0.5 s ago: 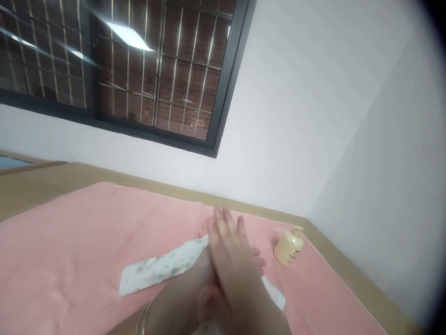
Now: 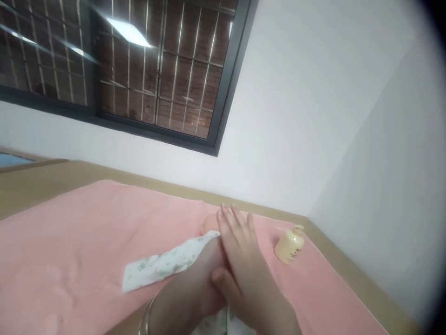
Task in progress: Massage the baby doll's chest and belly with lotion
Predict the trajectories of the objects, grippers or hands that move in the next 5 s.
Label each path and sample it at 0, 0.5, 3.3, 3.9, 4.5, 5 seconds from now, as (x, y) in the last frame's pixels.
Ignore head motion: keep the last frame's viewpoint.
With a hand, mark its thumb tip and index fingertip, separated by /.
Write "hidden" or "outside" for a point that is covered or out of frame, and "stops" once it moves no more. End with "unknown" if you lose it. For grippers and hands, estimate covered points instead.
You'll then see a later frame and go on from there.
right hand: (209, 262)/(214, 217) (233, 263)/(232, 211) (210, 274)/(196, 264) (212, 269)/(198, 267) (213, 272)/(199, 269) (209, 265)/(200, 252)

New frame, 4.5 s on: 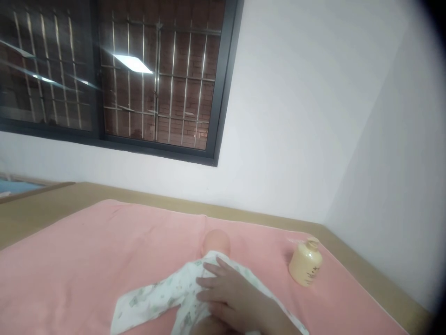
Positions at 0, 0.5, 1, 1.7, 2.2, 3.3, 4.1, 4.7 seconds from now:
baby doll in a white and green patterned onesie: (216, 298) (217, 300) (217, 332) (215, 304) (218, 301) (214, 304) (214, 306) (215, 315)
right hand: (212, 306)/(196, 303) (209, 296)/(199, 280) (233, 275)/(228, 263) (223, 256)/(224, 265) (225, 248)/(228, 261) (226, 257)/(228, 273) (221, 260)/(226, 273) (222, 259)/(228, 273)

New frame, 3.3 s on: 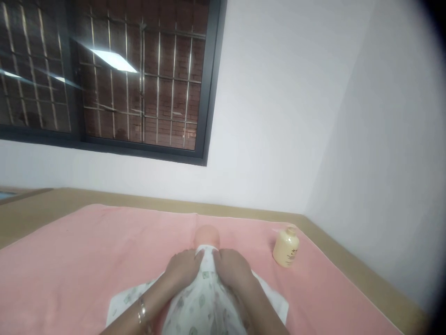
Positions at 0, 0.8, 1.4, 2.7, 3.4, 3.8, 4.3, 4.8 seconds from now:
baby doll in a white and green patterned onesie: (206, 290) (206, 292) (208, 300) (205, 294) (205, 295) (207, 295) (208, 298) (207, 299)
left hand: (203, 249)/(200, 262) (205, 248)/(202, 258) (210, 255)/(201, 263) (206, 252)/(204, 263) (206, 253)/(201, 261) (211, 262)/(205, 264) (210, 261)/(204, 262) (207, 249)/(201, 261)

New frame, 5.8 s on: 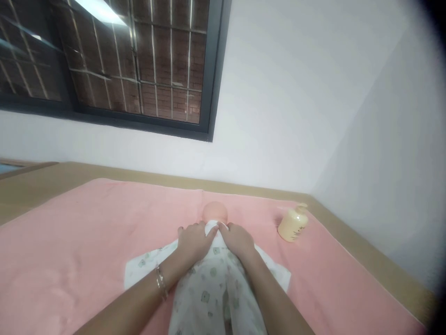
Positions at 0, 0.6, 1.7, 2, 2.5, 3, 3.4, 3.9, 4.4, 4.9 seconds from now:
baby doll in a white and green patterned onesie: (214, 270) (214, 269) (213, 263) (213, 259) (215, 260) (215, 261) (213, 262) (213, 263) stops
left hand: (215, 225)/(207, 236) (216, 225)/(207, 235) (212, 226)/(206, 233) (209, 225)/(204, 232) (205, 238)/(204, 239) (205, 242)/(205, 240) (204, 231)/(203, 237) (207, 234)/(204, 235) (210, 239)/(206, 238) (210, 232)/(204, 233)
right hand: (220, 222)/(225, 232) (220, 222)/(226, 232) (223, 223)/(226, 234) (225, 223)/(227, 233) (227, 222)/(227, 233) (228, 226)/(229, 234) (225, 234)/(225, 240) (227, 234)/(227, 240) (228, 225)/(227, 234) (224, 229)/(225, 236)

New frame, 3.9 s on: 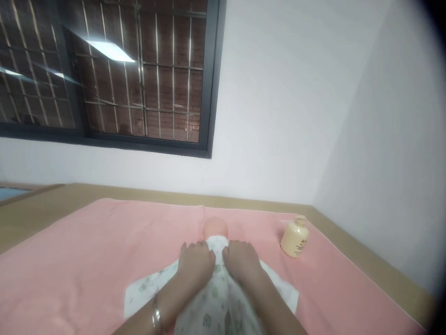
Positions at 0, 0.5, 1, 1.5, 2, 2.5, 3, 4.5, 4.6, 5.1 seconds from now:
baby doll in a white and green patterned onesie: (217, 283) (220, 286) (218, 286) (217, 288) (218, 291) (218, 293) (218, 293) (220, 275) (221, 275) (218, 278)
left hand: (210, 251)/(207, 253) (213, 256)/(209, 256) (213, 250)/(207, 250) (215, 245)/(210, 253) (216, 244)/(207, 251) (215, 242)/(208, 252) (215, 242)/(208, 249) (213, 253)/(210, 252) (214, 257)/(213, 252) (209, 250)/(207, 251)
right hand: (229, 251)/(230, 257) (231, 241)/(230, 251) (227, 246)/(228, 253) (223, 248)/(228, 254) (223, 243)/(228, 252) (223, 242)/(228, 248) (222, 242)/(229, 246) (222, 244)/(225, 249) (224, 240)/(227, 251) (227, 247)/(227, 255)

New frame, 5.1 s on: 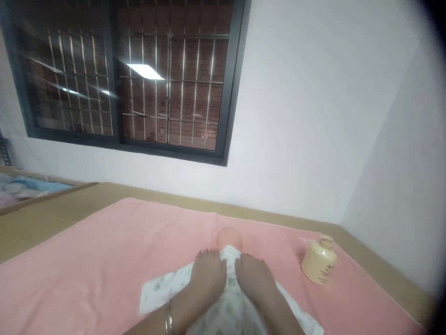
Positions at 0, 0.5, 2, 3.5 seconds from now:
baby doll in a white and green patterned onesie: (230, 290) (228, 295) (230, 304) (231, 310)
left hand: (222, 259)/(220, 260) (225, 257)/(223, 261) (225, 261)/(222, 258) (228, 248)/(221, 257)
right hand: (241, 259)/(240, 268) (237, 265)/(240, 272) (238, 275)/(239, 275) (238, 250)/(242, 263)

